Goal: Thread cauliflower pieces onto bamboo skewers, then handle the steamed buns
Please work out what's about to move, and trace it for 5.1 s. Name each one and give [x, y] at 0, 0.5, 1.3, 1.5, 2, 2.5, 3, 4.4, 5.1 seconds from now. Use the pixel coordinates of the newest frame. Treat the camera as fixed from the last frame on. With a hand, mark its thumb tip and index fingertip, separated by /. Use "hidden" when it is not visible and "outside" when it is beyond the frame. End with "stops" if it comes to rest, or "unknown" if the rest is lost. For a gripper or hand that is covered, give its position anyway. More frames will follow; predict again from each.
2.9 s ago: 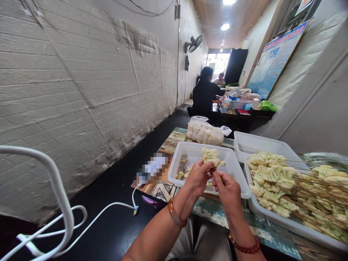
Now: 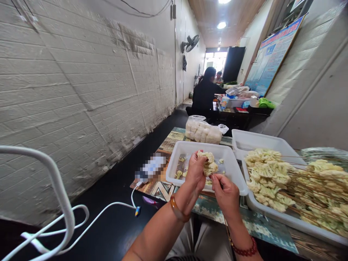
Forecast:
bamboo skewer loaded with cauliflower: [209, 164] [209, 165] [211, 165] [211, 166] [213, 164] [209, 160] [237, 159] [336, 143] [338, 158]
left hand: [209, 158]/[202, 152] [208, 158]/[203, 154] [208, 155]/[202, 150] [209, 156]/[203, 151] [196, 148]/[204, 154] [211, 157]/[206, 152] [236, 166]/[232, 160] [292, 145]/[289, 149] [289, 152]/[295, 156]
right hand: [213, 176]/[209, 180] [213, 177]/[210, 182] [214, 177]/[211, 183] [214, 177]/[211, 182] [217, 175]/[212, 179] [215, 179]/[211, 177] [240, 180]/[235, 182] outside outside

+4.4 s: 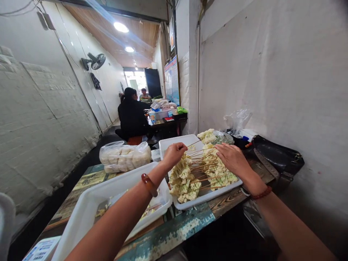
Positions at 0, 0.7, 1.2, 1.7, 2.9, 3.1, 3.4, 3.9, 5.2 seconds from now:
bamboo skewer loaded with cauliflower: [203, 138] [208, 146] [206, 148] hidden hidden hidden hidden hidden hidden
left hand: [186, 148]/[187, 152] [189, 153]/[193, 155] [184, 149]/[187, 147] [179, 164]/[182, 156] [84, 226]/[96, 216] [91, 225]/[103, 213] [92, 226]/[104, 215] [100, 222]/[106, 213] [208, 189]/[208, 186]
right hand: [218, 153]/[214, 147] [222, 145]/[217, 141] [213, 150]/[210, 144] [211, 150]/[207, 144] [141, 213]/[137, 208] [141, 212]/[136, 206] [173, 231]/[168, 227] [170, 232]/[167, 216] [235, 172]/[230, 169]

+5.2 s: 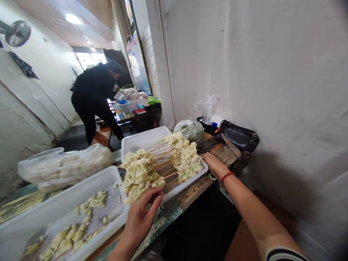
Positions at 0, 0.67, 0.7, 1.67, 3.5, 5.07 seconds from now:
left hand: [161, 197]/[164, 191] [136, 212]/[140, 204] [131, 214]/[135, 205] outside [117, 168]/[118, 157] outside
right hand: [201, 163]/[197, 161] [204, 164]/[200, 164] [205, 165]/[201, 164] [121, 245]/[119, 252] [192, 186]/[194, 197] unknown

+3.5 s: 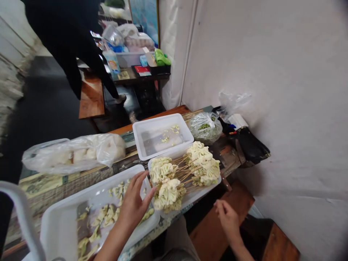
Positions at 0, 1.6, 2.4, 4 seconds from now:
white plastic tray of loose cauliflower bits: [98, 217] [98, 217] [107, 231] [85, 232]
left hand: [154, 189]/[150, 173] outside/[11, 260] outside outside

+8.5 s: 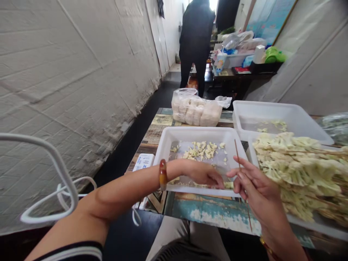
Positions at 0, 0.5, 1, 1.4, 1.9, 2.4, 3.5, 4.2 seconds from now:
bare bamboo skewer: [243, 185] [243, 184] [242, 186] [241, 189] [236, 185] [214, 202] [217, 209] [267, 201]
small cauliflower floret: hidden hidden hidden hidden [187, 150] [181, 162] [178, 165] [180, 167]
left hand: [211, 181]/[222, 189] [173, 161]/[178, 168] [182, 148]/[190, 150] [185, 157]/[190, 155] [190, 155]/[192, 153] [186, 167]/[187, 163] [179, 167]/[184, 163] [180, 164]/[182, 161]
right hand: [238, 173]/[235, 157] [237, 175]/[233, 161] [236, 176]/[232, 162] [233, 176]/[230, 163] [228, 175]/[223, 159] [204, 175]/[200, 169] [199, 181]/[194, 166] [258, 195]/[258, 184]

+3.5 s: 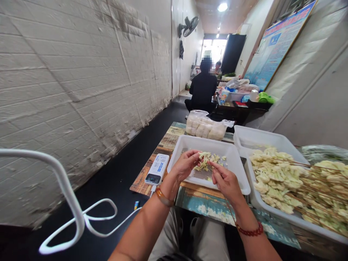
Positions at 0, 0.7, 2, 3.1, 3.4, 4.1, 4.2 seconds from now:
bare bamboo skewer: [225, 192] [257, 165] [225, 203] [223, 186] stops
small cauliflower floret: [200, 155] [200, 157] [200, 153] [206, 155] stops
right hand: [213, 170]/[207, 162] [252, 161]/[252, 159] [218, 181]/[218, 172] [210, 167]/[205, 158] stops

